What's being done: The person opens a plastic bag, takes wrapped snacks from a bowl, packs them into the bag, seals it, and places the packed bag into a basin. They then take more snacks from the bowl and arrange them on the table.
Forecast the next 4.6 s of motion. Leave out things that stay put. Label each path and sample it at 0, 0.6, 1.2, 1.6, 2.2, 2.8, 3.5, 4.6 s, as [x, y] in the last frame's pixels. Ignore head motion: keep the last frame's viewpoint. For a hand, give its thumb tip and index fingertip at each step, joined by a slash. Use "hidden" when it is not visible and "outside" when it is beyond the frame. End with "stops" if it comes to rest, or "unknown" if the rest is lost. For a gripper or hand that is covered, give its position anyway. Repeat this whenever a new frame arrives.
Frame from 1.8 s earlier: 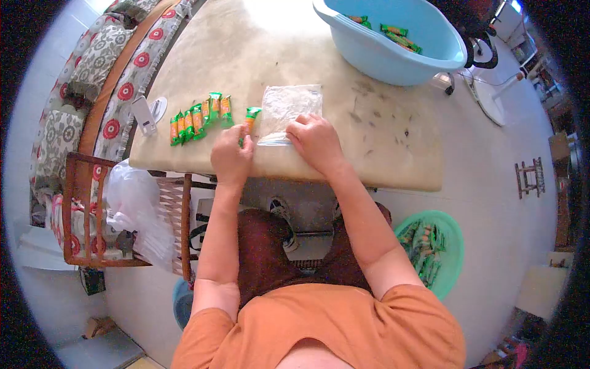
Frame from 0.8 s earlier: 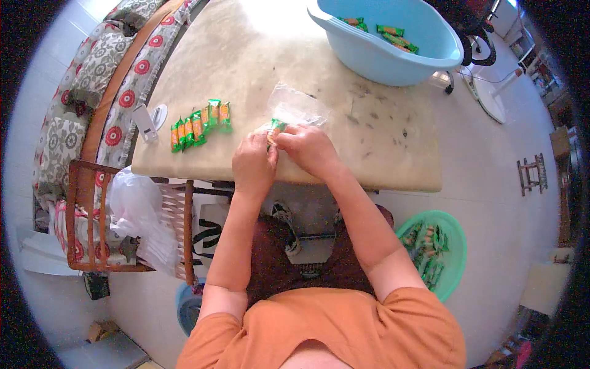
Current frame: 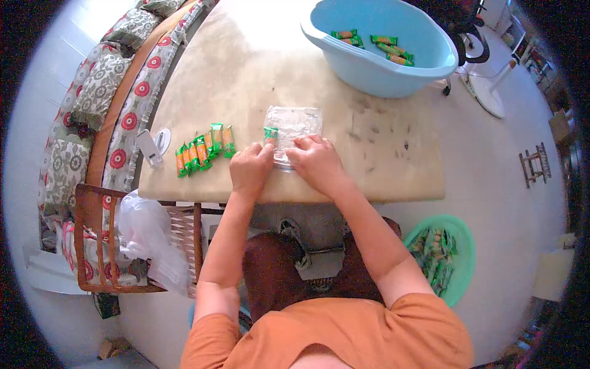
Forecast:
clear plastic zip bag: [292, 132] [296, 131] [294, 132] [284, 140] [274, 146] [271, 149] [275, 145] [277, 140]
green and orange wrapped snack: [270, 141] [274, 133] [273, 131] [261, 138] [250, 142] [251, 143] [253, 143] [255, 136]
green and orange wrapped snack: [229, 140] [229, 140] [229, 140] [229, 140] [229, 140] [226, 155] [268, 161] [267, 140]
left hand: [270, 157]/[270, 146] [270, 146]/[270, 143] [267, 149]/[270, 138] [263, 158]/[265, 154] [256, 165]/[251, 162] [228, 171]/[219, 163] [268, 178]/[259, 171] [266, 160]/[269, 150]
right hand: [296, 159]/[294, 154] [296, 160]/[293, 156] [297, 161]/[293, 155] [298, 158]/[293, 158] [295, 166]/[290, 163] [281, 168]/[291, 166] [281, 170]/[287, 167] [286, 170]/[287, 167]

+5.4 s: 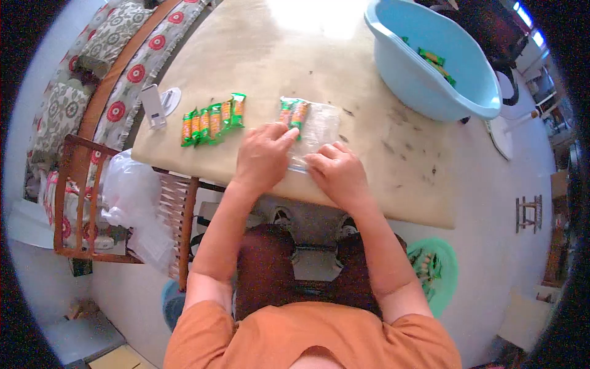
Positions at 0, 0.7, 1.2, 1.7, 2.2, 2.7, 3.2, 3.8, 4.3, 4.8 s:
green and orange wrapped snack: [299, 117] [300, 121] [304, 119] [304, 117] [302, 115] [300, 115] [301, 119] [302, 122] [307, 122] [311, 117]
green and orange wrapped snack: [238, 110] [251, 158] [306, 143] [313, 137] [313, 121] [313, 120] [315, 122] [317, 124] [321, 120] [324, 120]
green and orange wrapped snack: [226, 113] [226, 113] [226, 113] [226, 113] [226, 113] [226, 113] [233, 112] [295, 174] [324, 151] [335, 134]
left hand: [287, 145]/[290, 135] [243, 174]/[239, 163] [300, 161]/[294, 150] [298, 158]/[309, 150] [306, 145]/[306, 143] [302, 153]/[305, 145] [237, 126]/[229, 118] [285, 186]/[286, 175] [308, 176]/[313, 160] [323, 156]/[333, 145]
right hand: [313, 167]/[315, 163] [317, 158]/[322, 157] [312, 161]/[318, 160] [316, 164]/[321, 163] [314, 165]/[318, 163] [318, 166]/[318, 160] [324, 165]/[329, 164] [324, 161]/[326, 161] [332, 164]/[333, 161] [332, 167]/[334, 164]

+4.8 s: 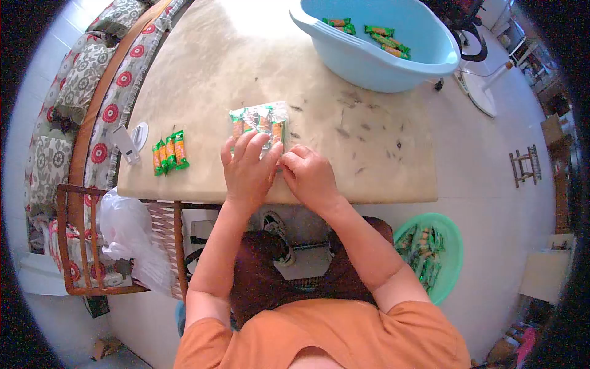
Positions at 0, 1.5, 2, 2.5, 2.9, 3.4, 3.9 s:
green and orange wrapped snack: [277, 134] [272, 123] [272, 125] [274, 125] [273, 126] [273, 126] hidden
green and orange wrapped snack: [181, 149] [181, 149] [180, 147] [212, 188] [235, 184] [258, 181] [271, 153]
left hand: [272, 157]/[277, 144] [240, 176]/[243, 163] [187, 161]/[177, 158] [193, 208]/[192, 203] [229, 206]/[223, 203] [252, 207]/[252, 203] [263, 171]/[267, 168]
right hand: [284, 165]/[286, 162] [287, 164]/[290, 162] [284, 164]/[289, 163] [283, 158]/[285, 155] [283, 158]/[286, 157] [280, 158]/[285, 156] [282, 154]/[284, 150]

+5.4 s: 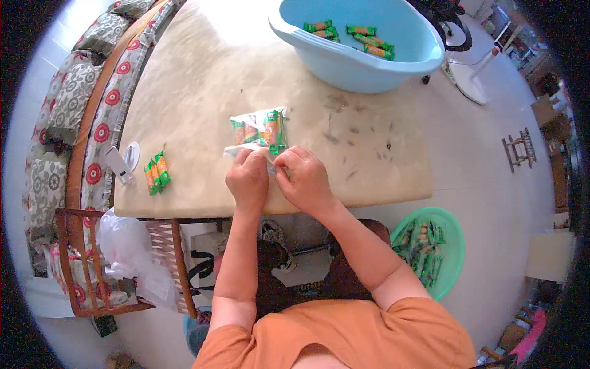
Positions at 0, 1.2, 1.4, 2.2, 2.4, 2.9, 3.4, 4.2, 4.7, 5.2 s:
green and orange wrapped snack: [162, 168] [162, 168] [162, 168] [162, 168] [162, 168] [162, 168] [162, 168] [166, 166] [239, 192] [232, 181]
left hand: [260, 155]/[263, 154] [263, 155]/[264, 153] [261, 153]/[264, 153] [258, 155]/[250, 139] [249, 147]/[238, 130] [246, 151]/[245, 151] [232, 167]/[228, 159] [162, 186]/[159, 183] [231, 212]/[230, 207] [231, 206]/[228, 201]
right hand: [280, 167]/[281, 163] [283, 150]/[284, 131] [284, 150]/[284, 131] [268, 141]/[269, 129] [265, 146]/[269, 131] [266, 149]/[269, 126] [264, 146]/[269, 120] [263, 147]/[272, 118] [269, 157]/[271, 152] [268, 146]/[271, 143]

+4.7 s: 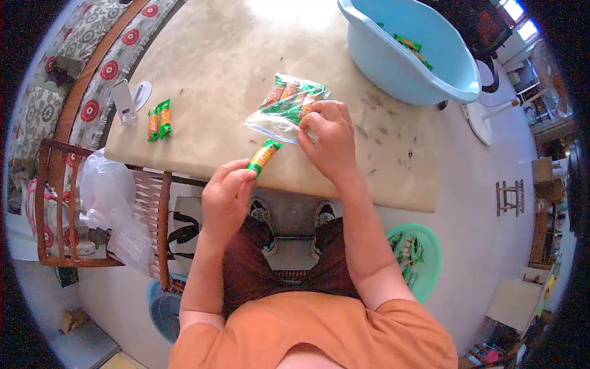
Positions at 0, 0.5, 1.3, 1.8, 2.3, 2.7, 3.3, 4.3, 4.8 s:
clear plastic zip bag: [289, 109] [295, 101] [297, 97] [304, 93] [291, 104] [291, 102] [281, 106] [282, 102] [295, 95]
green and orange wrapped snack: [263, 158] [263, 143] [295, 105] [299, 96] [288, 103] [289, 100] hidden hidden hidden
green and orange wrapped snack: [165, 118] [165, 118] [165, 118] [165, 118] [165, 118] [165, 118] [163, 114] [257, 120] [271, 116]
left hand: [248, 177]/[250, 171] [255, 170]/[254, 163] [284, 121]/[285, 119] [286, 110]/[285, 110] [274, 123]/[277, 119] [274, 122]/[279, 118] [171, 122]/[160, 120] [248, 136]/[243, 123] [270, 127]/[262, 118]
right hand: [303, 130]/[308, 125] [305, 119]/[311, 116] [301, 124]/[304, 119] [303, 122]/[310, 118] [298, 136]/[305, 132] [297, 137]/[303, 128] [300, 112]/[303, 102] [289, 119]/[296, 118] [289, 115]/[295, 114]

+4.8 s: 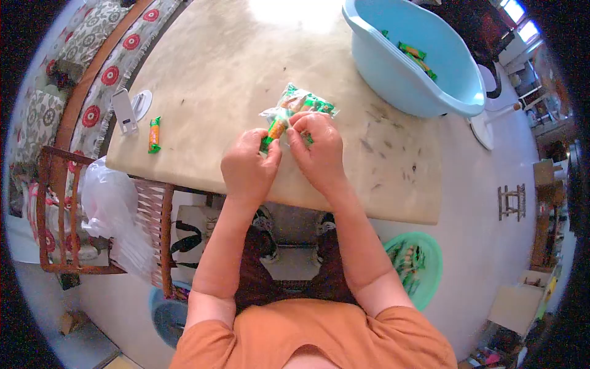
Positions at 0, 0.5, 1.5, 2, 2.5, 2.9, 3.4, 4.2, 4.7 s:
clear plastic zip bag: [299, 111] [290, 124] [290, 129] [293, 127] [299, 133] [297, 134] [291, 132] [283, 132] [286, 135]
left hand: [273, 142]/[265, 133] [264, 153]/[251, 146] [249, 136]/[252, 112] [267, 144]/[274, 122] [282, 156]/[270, 158] [288, 158]/[280, 154] [275, 159]/[272, 160] [216, 147]/[206, 141] [162, 145]/[158, 133]
right hand: [293, 131]/[299, 131] [273, 160]/[278, 156] [326, 131]/[327, 112] [315, 130]/[311, 112] [311, 141]/[314, 113] [295, 161]/[289, 132] [287, 154]/[279, 143] [280, 145]/[280, 131] [286, 149]/[279, 132]

